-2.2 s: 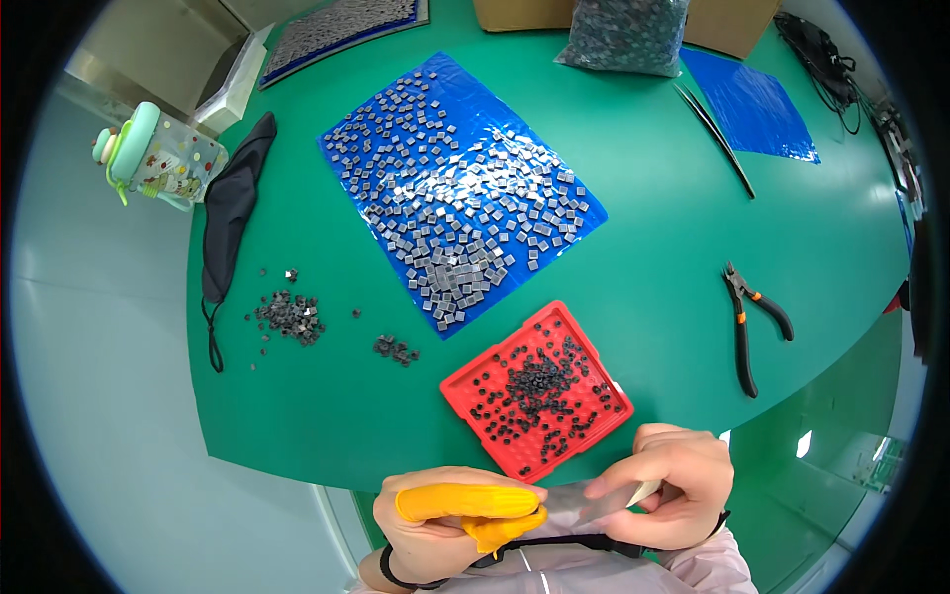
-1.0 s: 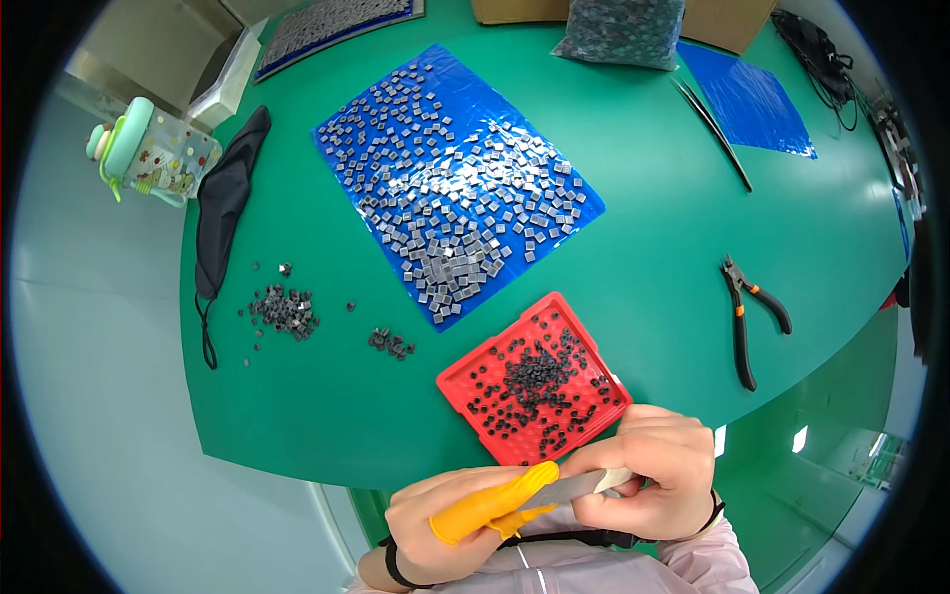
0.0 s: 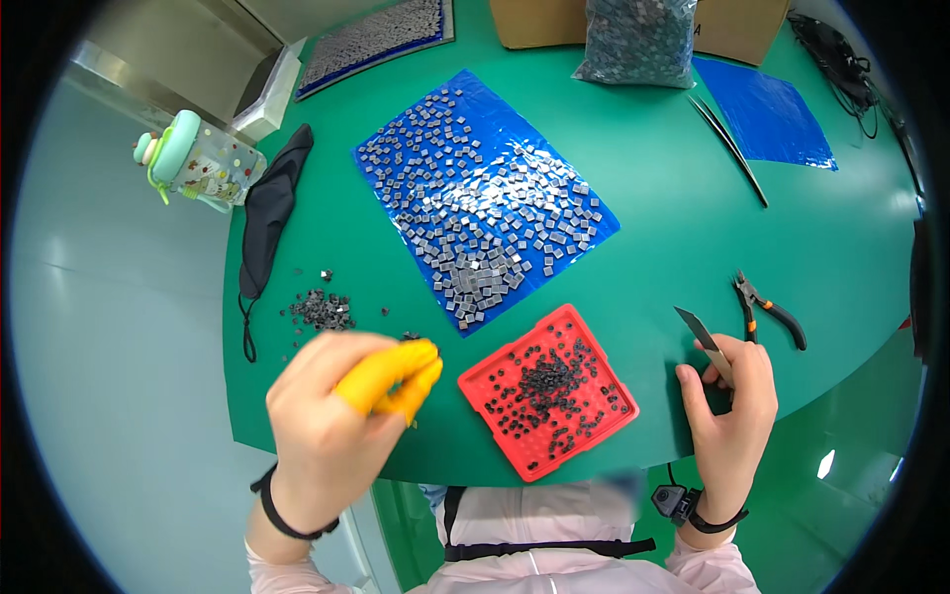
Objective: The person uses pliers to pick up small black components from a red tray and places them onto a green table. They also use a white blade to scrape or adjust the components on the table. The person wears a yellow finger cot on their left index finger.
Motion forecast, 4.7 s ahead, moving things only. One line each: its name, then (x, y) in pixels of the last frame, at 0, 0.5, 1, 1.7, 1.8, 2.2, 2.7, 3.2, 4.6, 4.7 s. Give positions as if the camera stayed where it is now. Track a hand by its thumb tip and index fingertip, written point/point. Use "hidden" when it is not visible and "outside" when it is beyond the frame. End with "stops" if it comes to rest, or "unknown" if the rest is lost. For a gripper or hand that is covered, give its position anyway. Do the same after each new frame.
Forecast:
white blade: (707, 343) (685, 350) stops
small black component: hidden (423, 269) (423, 279) (428, 276) (429, 276) (436, 288) (439, 285) (443, 291) hidden hidden
left hand: (415, 377)/(412, 352) (399, 285)/(401, 264) (399, 289)/(405, 266) (408, 284)/(407, 268) (410, 285)/(409, 267) (412, 295)/(413, 278) (418, 297)/(418, 278) (413, 305)/(421, 279) (433, 293)/(450, 251) (430, 291)/(449, 247)

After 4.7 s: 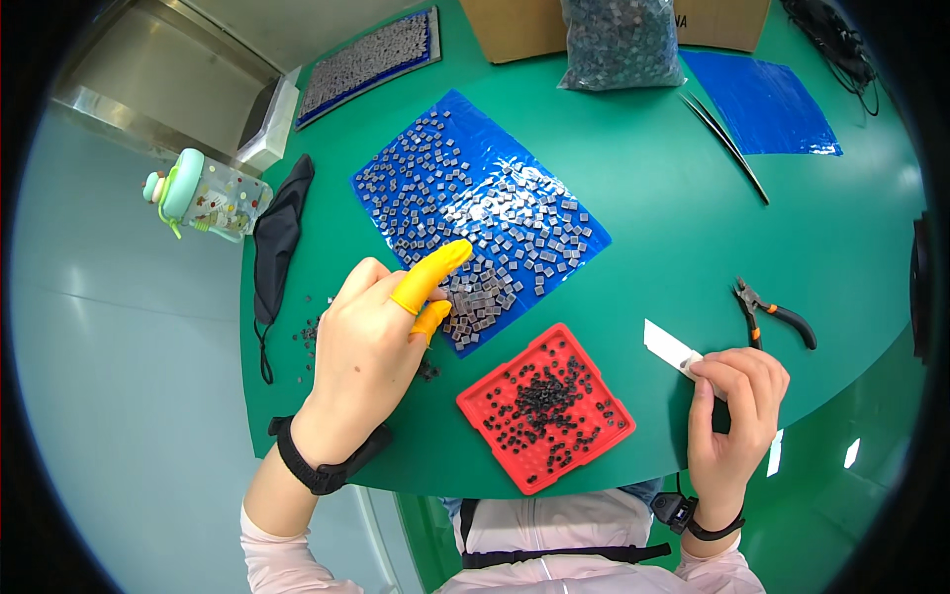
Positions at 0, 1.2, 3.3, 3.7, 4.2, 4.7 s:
left hand: (431, 312)/(445, 270) (406, 339)/(420, 291) (434, 351)/(449, 298) (388, 348)/(405, 310) (391, 373)/(391, 351) (375, 418)/(370, 404)

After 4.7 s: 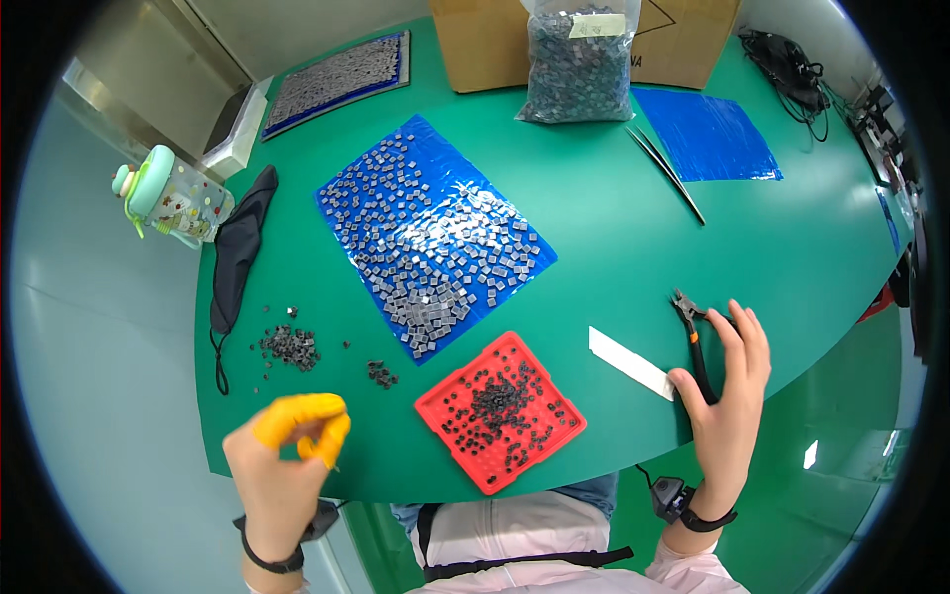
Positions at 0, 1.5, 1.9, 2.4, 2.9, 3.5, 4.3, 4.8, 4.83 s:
black and orange pliers: (701, 328) (539, 496) (541, 484) (549, 485) (538, 495) (540, 493) (553, 498) stops
small black component: hidden (475, 487) (476, 474) (493, 481) (478, 491) (478, 491) (491, 502) (494, 516) (494, 516)
left hand: (334, 425)/(330, 410) (447, 469)/(446, 452) (428, 470)/(441, 437) (490, 488)/(482, 453) (484, 500)/(468, 473) (479, 496)/(475, 478) (497, 511)/(486, 476) (493, 523)/(491, 499) (493, 523)/(490, 500)
right hand: (684, 371)/(714, 320) (522, 503)/(530, 463) (528, 494)/(538, 454) (527, 496)/(550, 459) (520, 505)/(531, 469) (520, 506)/(524, 469) (525, 512)/(546, 475) (519, 523)/(540, 483) (518, 524)/(539, 483)

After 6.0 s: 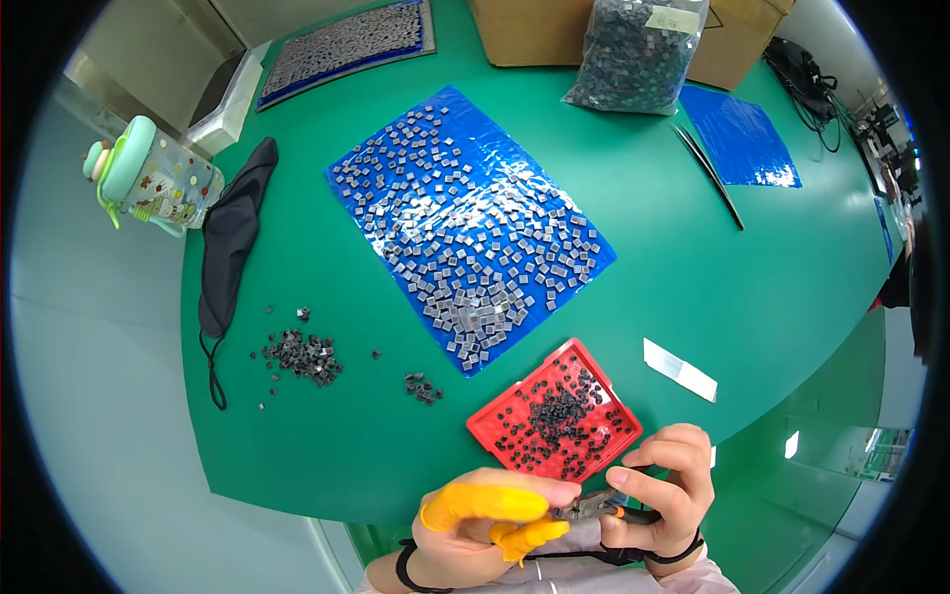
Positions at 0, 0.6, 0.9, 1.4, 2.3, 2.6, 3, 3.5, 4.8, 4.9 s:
black and orange pliers: (620, 502) (646, 488) (646, 438) (653, 432) (651, 432) (649, 431) (649, 430) (649, 425) (634, 499) (630, 500)
small black component: (558, 514) (525, 518) hidden hidden hidden hidden hidden hidden hidden hidden
small black component: hidden hidden hidden hidden hidden hidden hidden (393, 377) (571, 510) (566, 513)
left hand: (555, 516)/(550, 493) (527, 516)/(529, 495) (465, 501)/(474, 488) (403, 365)/(421, 333) (417, 354)/(438, 315) (405, 366)/(423, 328) (379, 391)/(386, 366) (377, 386)/(376, 368) (565, 518)/(550, 488) (562, 522)/(553, 499)
right hand: (589, 517)/(612, 480) (614, 501)/(644, 461) (635, 458)/(651, 414) (638, 447)/(659, 404) (637, 447)/(656, 404) (637, 447)/(656, 404) (636, 445)/(656, 402) (634, 443)/(654, 401) (605, 511)/(624, 479) (602, 512)/(623, 480)

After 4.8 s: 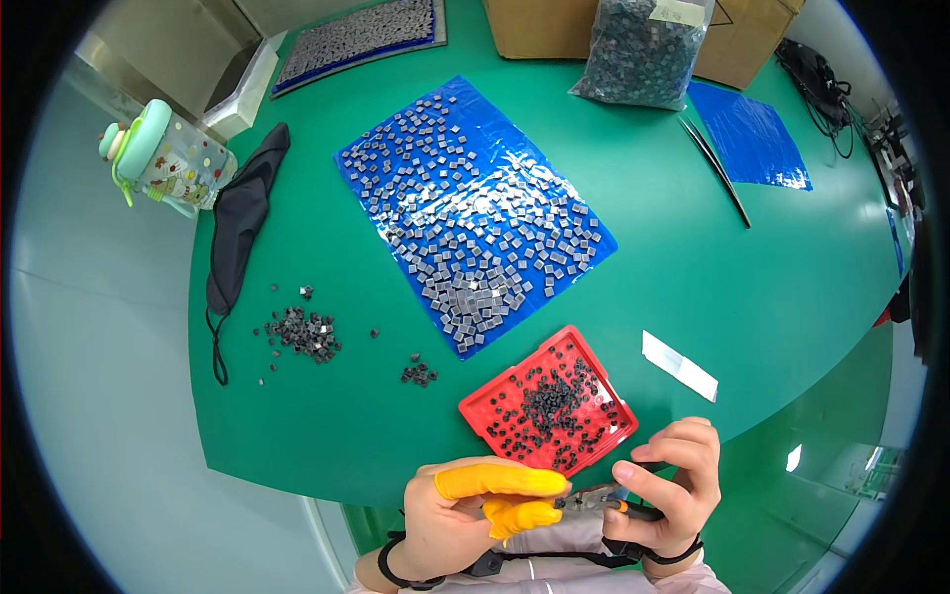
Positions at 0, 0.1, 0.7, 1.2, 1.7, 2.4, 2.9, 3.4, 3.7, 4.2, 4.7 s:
black and orange pliers: (625, 496) (621, 497) (614, 498) (625, 471) (632, 429) (635, 427) (628, 437) (630, 427) (635, 431) (610, 484) (614, 485)
small black component: (560, 503) (554, 506) (551, 508) hidden hidden hidden hidden (281, 378) (343, 415) (527, 486) (547, 488)
left hand: (553, 511)/(539, 478) (549, 515)/(540, 490) (549, 517)/(554, 502) (518, 469)/(534, 462) (264, 427)/(260, 419) (252, 400)/(243, 377) (274, 397)/(267, 385) (265, 396)/(257, 373) (278, 402)/(272, 387) (520, 496)/(498, 466) (531, 491)/(522, 462)
right hand: (595, 507)/(615, 474) (592, 508)/(614, 476) (583, 514)/(604, 479) (596, 481)/(617, 444) (622, 451)/(636, 403) (626, 448)/(640, 400) (615, 453)/(624, 410) (621, 451)/(635, 405) (622, 452)/(637, 407) (590, 497)/(607, 457) (587, 500)/(605, 462)

